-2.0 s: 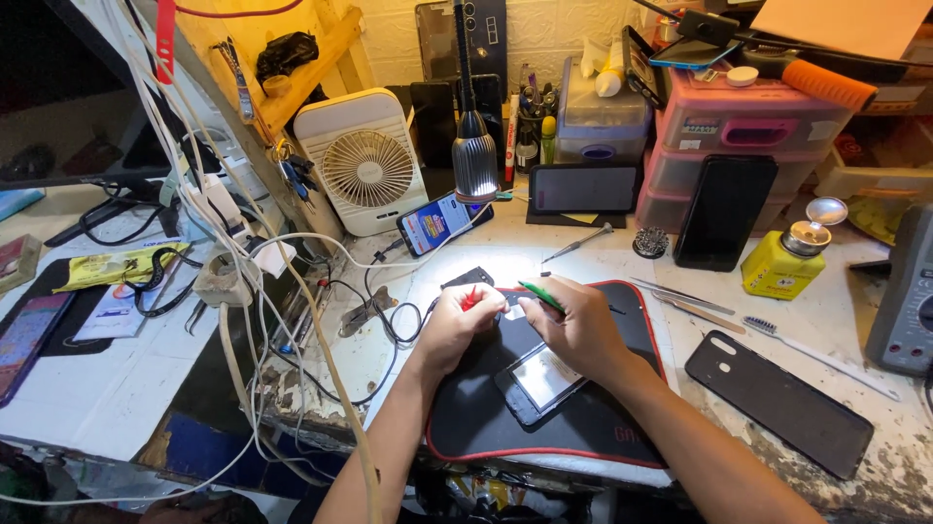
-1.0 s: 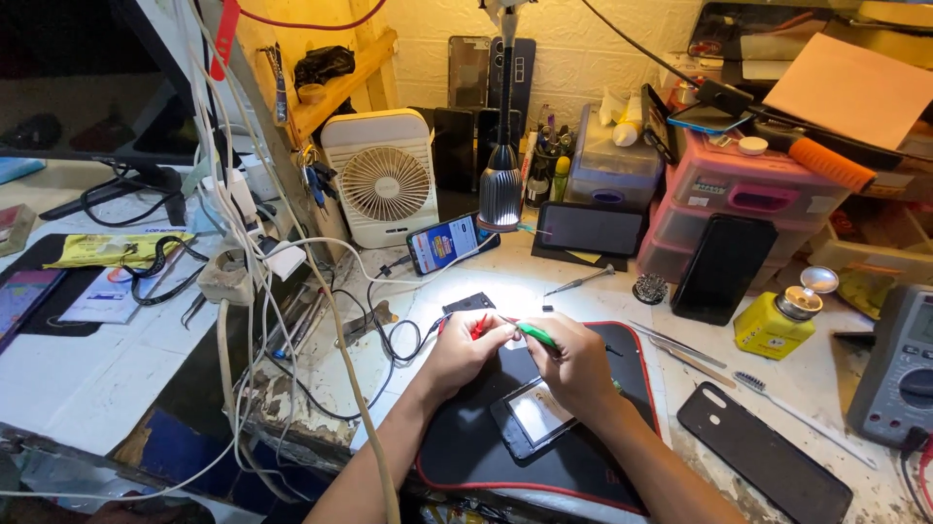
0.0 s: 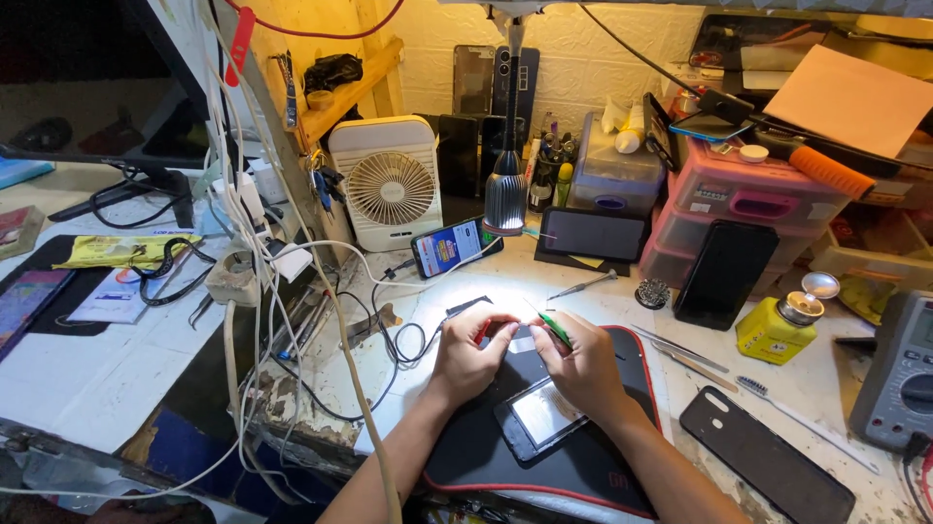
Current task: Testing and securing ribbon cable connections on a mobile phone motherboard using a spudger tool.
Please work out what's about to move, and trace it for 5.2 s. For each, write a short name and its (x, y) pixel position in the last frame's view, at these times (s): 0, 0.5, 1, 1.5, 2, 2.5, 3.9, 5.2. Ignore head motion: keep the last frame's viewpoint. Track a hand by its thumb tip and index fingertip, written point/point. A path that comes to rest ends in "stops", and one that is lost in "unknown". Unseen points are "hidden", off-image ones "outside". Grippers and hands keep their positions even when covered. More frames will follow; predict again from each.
green-handled craft knife: (554, 327) (530, 315) (518, 326) stops
red test clip with lead wire: (483, 332) (463, 318) stops
left hand: (514, 321)/(521, 318) (497, 309)/(503, 310) (491, 305)/(496, 307) (492, 313)/(495, 315) (490, 317)/(496, 317) (494, 316)/(496, 314) stops
right hand: (532, 323)/(529, 333) (539, 325)/(526, 316) (523, 337)/(514, 326) stops

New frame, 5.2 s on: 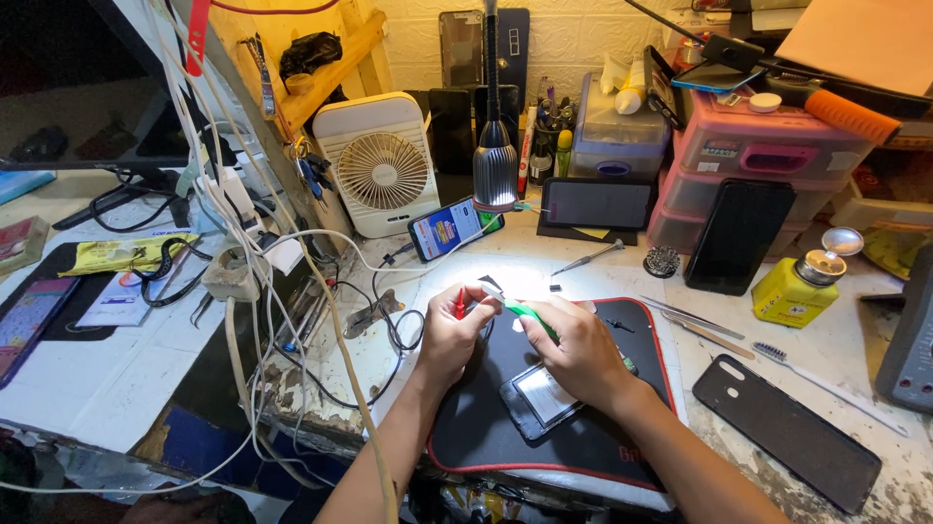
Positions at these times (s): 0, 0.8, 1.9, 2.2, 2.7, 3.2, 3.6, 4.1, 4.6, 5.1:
green-handled craft knife: (522, 311) (523, 310) (552, 300) (553, 298) (551, 293) (548, 308) (557, 306) (561, 294) (550, 309) (560, 291)
red test clip with lead wire: (459, 303) (463, 305) (491, 320) (488, 320) (488, 320) (486, 319) (497, 328) (487, 321) (485, 321) (497, 317)
left hand: (498, 300)/(498, 299) (499, 298)/(499, 301) (523, 318)/(526, 315) (525, 317)/(526, 314) (525, 315)/(529, 317) (523, 308)/(528, 313) (531, 315)/(535, 313) (520, 308)/(522, 304) (515, 303)/(515, 326) (520, 306)/(527, 314)
right hand: (520, 318)/(515, 310) (520, 317)/(518, 310) (537, 308)/(541, 334) (532, 307)/(523, 324) (526, 311)/(514, 312) (530, 308)/(528, 311) (533, 306)/(533, 305) (533, 312)/(530, 309) (531, 320)/(528, 329) (529, 310)/(519, 305)

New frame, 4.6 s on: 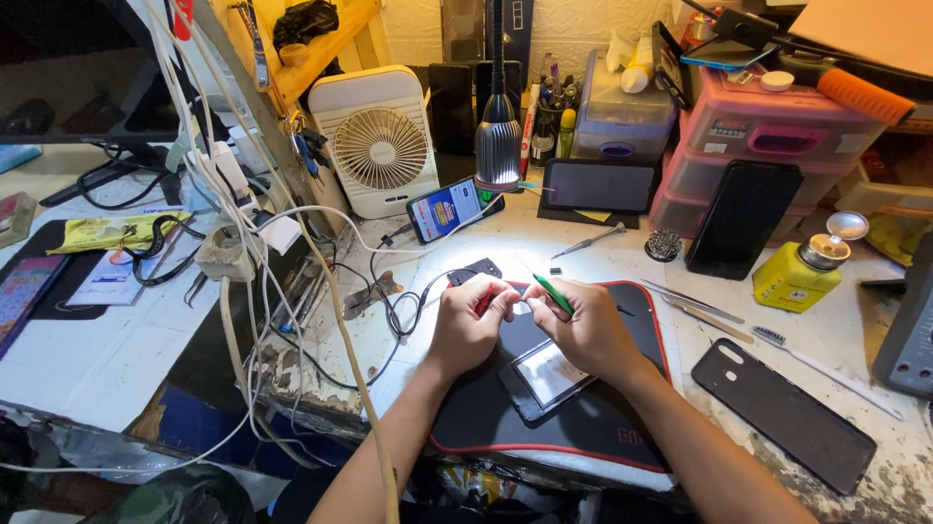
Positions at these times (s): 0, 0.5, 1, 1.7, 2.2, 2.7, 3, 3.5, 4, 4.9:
green-handled craft knife: (551, 293) (562, 275) (525, 286) (522, 290) (517, 290) (520, 292) stops
red test clip with lead wire: (485, 304) (497, 300) (462, 288) (458, 286) (456, 285) (454, 282) (453, 282) (453, 283) (456, 285) (462, 289)
left hand: (516, 286)/(516, 310) (520, 290)/(527, 298) (501, 275)/(504, 262) (495, 274)/(500, 270) (493, 277)/(497, 273) (487, 273)/(491, 277) (487, 273)/(490, 277) (488, 275)/(491, 278) (493, 278)/(496, 279) (497, 281)/(497, 275)
right hand: (532, 304)/(528, 312) (530, 294)/(519, 289) (527, 293)/(521, 290) (525, 298)/(516, 286) (520, 301)/(513, 290) (520, 307)/(518, 294) stops

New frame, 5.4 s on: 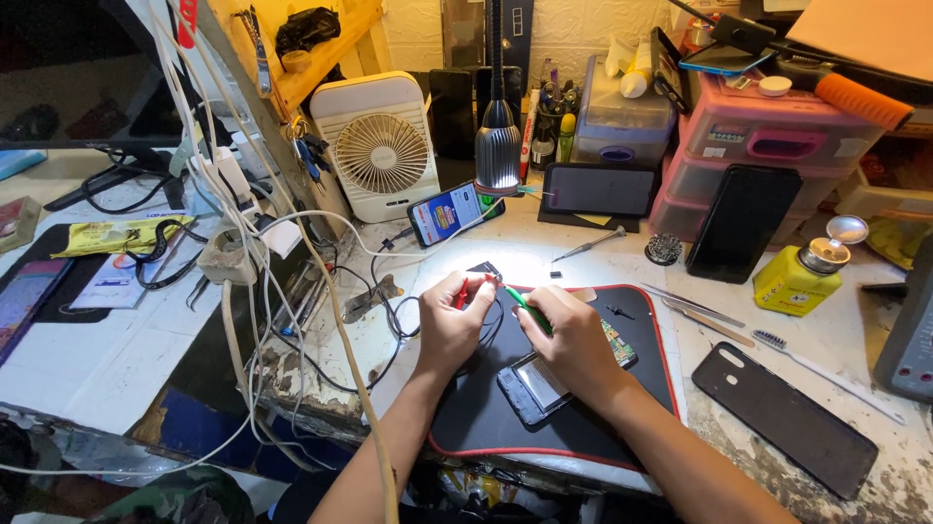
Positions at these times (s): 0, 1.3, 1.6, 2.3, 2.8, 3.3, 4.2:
green-handled craft knife: (522, 301) (519, 302) (518, 301) (542, 290) (544, 300) (559, 304) (550, 309)
red test clip with lead wire: (464, 295) (473, 295) (472, 297) (489, 312) (509, 301) (511, 302) (504, 303)
left hand: (492, 285)/(494, 285) (488, 278)/(495, 291) (489, 278)/(494, 292) (518, 293)/(518, 301) (524, 300)/(526, 297) (531, 308)/(537, 294) (517, 298)/(519, 293)
right hand: (516, 311)/(518, 305) (513, 310)/(516, 305) (511, 311)/(515, 307) (526, 296)/(530, 302) (533, 294)/(530, 289) (530, 290)/(530, 288) (534, 305)/(530, 295)

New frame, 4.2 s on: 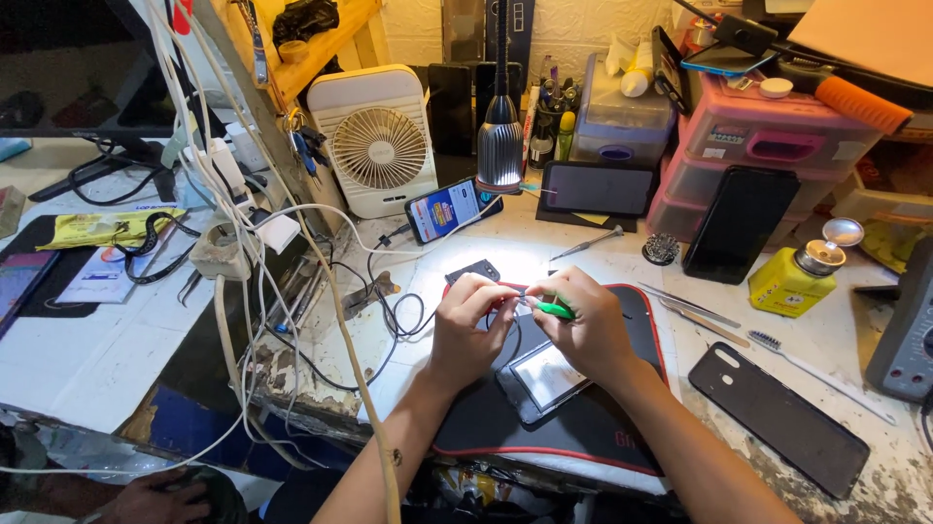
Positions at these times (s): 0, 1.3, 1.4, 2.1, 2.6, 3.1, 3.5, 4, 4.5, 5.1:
green-handled craft knife: (550, 309) (558, 301) (553, 286) (526, 288) (525, 288) (524, 288) (524, 289) (519, 291) stops
red test clip with lead wire: (503, 301) (497, 301) (482, 297) stops
left hand: (517, 297)/(519, 292) (518, 292)/(522, 289) (505, 286)/(511, 282) (494, 281)/(509, 280) (496, 282)/(509, 280) (498, 284)/(510, 282) (499, 286)/(511, 284) (495, 288)/(508, 291) (509, 288)/(506, 281) (502, 286)/(504, 281)
right hand: (533, 304)/(529, 294) (522, 296)/(528, 282) (538, 286)/(531, 271) (526, 297)/(521, 286) (527, 296)/(517, 288) (524, 297)/(518, 288) (525, 297)/(517, 289) (521, 306)/(516, 293) (521, 300)/(518, 283) (517, 305)/(514, 291)

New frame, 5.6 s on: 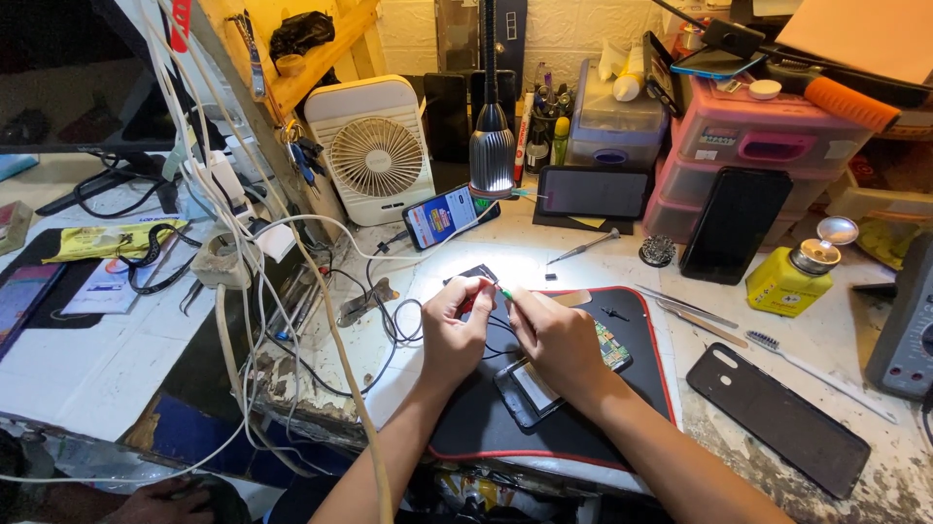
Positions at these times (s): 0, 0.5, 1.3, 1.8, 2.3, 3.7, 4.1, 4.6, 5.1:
green-handled craft knife: (507, 294) (505, 296) (535, 311) (556, 308) (548, 312) (564, 291) (601, 275) (583, 291) (589, 292)
red test clip with lead wire: (472, 298) (473, 298) (491, 302) (506, 303) (503, 296) (526, 270) (546, 263) (530, 270) (536, 268)
left hand: (490, 287)/(497, 289) (488, 285)/(496, 297) (505, 290)/(508, 300) (519, 301)/(523, 292) (519, 303)/(521, 294) (524, 282)/(534, 271) (550, 267)/(560, 277) (544, 270)/(556, 277) (549, 277)/(562, 282)
right hand: (511, 310)/(509, 299) (506, 311)/(506, 299) (518, 299)/(513, 291) (523, 289)/(524, 288) (519, 295)/(515, 288) (554, 270)/(549, 265) (575, 267)/(566, 247) (558, 275)/(548, 272) (562, 265)/(555, 258)

